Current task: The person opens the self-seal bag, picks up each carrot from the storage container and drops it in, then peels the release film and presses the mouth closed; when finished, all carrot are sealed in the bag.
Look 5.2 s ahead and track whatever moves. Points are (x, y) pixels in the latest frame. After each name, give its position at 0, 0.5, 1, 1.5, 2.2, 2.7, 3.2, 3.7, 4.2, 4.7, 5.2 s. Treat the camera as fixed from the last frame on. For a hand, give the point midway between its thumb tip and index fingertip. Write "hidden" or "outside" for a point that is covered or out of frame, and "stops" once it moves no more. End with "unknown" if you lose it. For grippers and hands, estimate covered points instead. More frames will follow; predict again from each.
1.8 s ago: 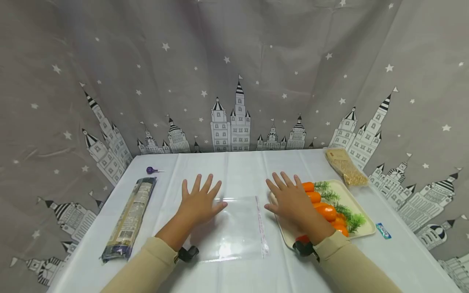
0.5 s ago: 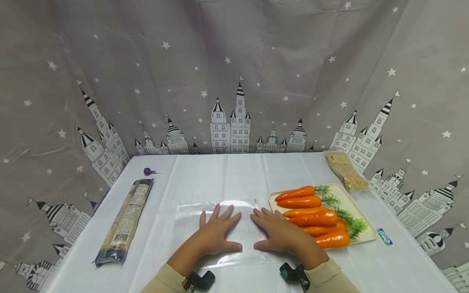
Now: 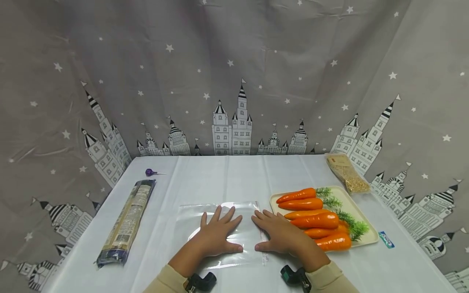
orange carrot with green top: (320, 221) (320, 221) (320, 221) (320, 221) (320, 221) (320, 221) (320, 221) (313, 216) (314, 216) (312, 215) (305, 208)
right hand: (243, 232) (242, 232) (242, 232) (242, 227) (264, 213) (292, 210) (312, 214) (312, 216) (314, 220) (313, 219) (307, 212)

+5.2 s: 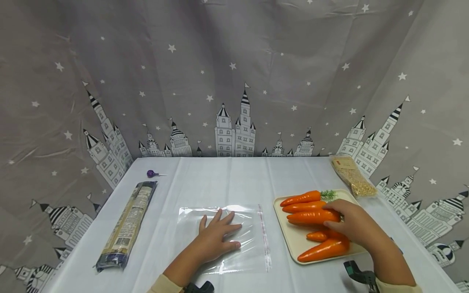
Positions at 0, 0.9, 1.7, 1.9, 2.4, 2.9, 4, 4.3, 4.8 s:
orange carrot with green top: (317, 217) (301, 213) (279, 224) (273, 226) (261, 229) (252, 234) (245, 240) (243, 242) (242, 244)
right hand: (312, 216) (297, 211) (274, 221) (268, 223) (255, 227) (247, 232) (245, 240) stops

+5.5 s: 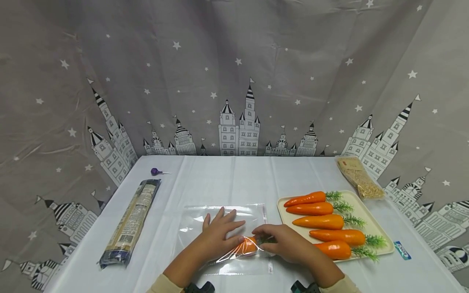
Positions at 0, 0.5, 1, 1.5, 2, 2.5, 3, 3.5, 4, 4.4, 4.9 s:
orange carrot with green top: (333, 250) (333, 250) (333, 250) (333, 250) (333, 250) (324, 250) (322, 250) (322, 249) (320, 242) (312, 234) (300, 227)
right hand: (246, 241) (263, 226) (299, 221) (324, 234) (335, 248) (331, 251) (327, 250) (329, 249) (326, 243) (317, 236) (304, 227)

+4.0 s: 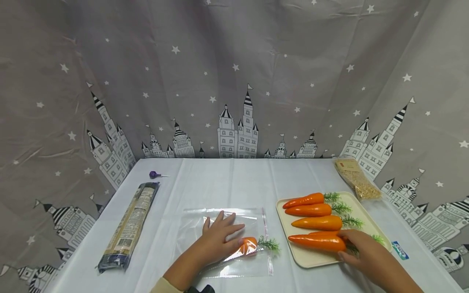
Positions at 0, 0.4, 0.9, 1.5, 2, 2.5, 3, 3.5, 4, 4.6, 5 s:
orange carrot with green top: (244, 247) (244, 247) (244, 247) (244, 247) (244, 247) (244, 247) (244, 247) (244, 247) (244, 247) (244, 247) (240, 238)
orange carrot with green top: (320, 242) (312, 235) (299, 228) (283, 227) (267, 229) (256, 227) (248, 227) (245, 226) (242, 225) (241, 223) (238, 220)
right hand: (325, 245) (317, 237) (303, 229) (286, 225) (271, 227) (261, 226) (251, 225) (246, 225) (245, 224) (251, 246) (238, 249)

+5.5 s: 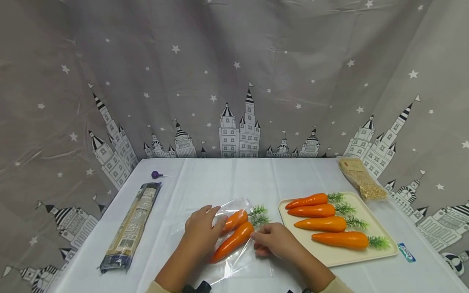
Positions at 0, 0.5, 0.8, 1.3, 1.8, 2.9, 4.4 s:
clear self-seal plastic bag: (220, 240) (220, 242) (222, 242) (228, 241) (234, 238) (247, 231) (249, 203)
orange carrot with green top: (235, 241) (237, 242) (239, 239) (240, 235) (244, 229) (256, 239) (255, 216)
orange carrot with green top: (232, 222) (231, 224) (229, 223) (228, 221) (232, 218) (242, 238) (244, 219)
left hand: (215, 212) (205, 212) (204, 213) (202, 213) (204, 211) (212, 208) (210, 177)
right hand: (243, 238) (245, 238) (248, 233) (253, 227) (257, 219) (274, 200) (276, 182)

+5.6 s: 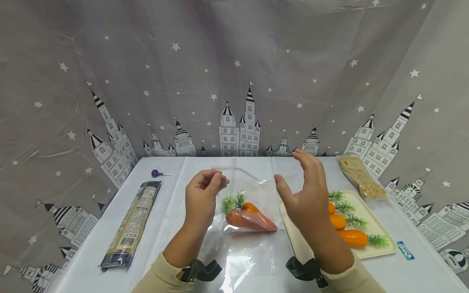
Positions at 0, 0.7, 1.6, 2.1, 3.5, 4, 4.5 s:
orange carrot with green top: (246, 221) (234, 222) (240, 222) (242, 221) stops
left hand: (213, 173) (212, 172) (212, 173) (215, 175) (220, 178) (221, 180) (217, 177)
right hand: (275, 165) (209, 174) (209, 172) (212, 173) (220, 172) (224, 168) (236, 159)

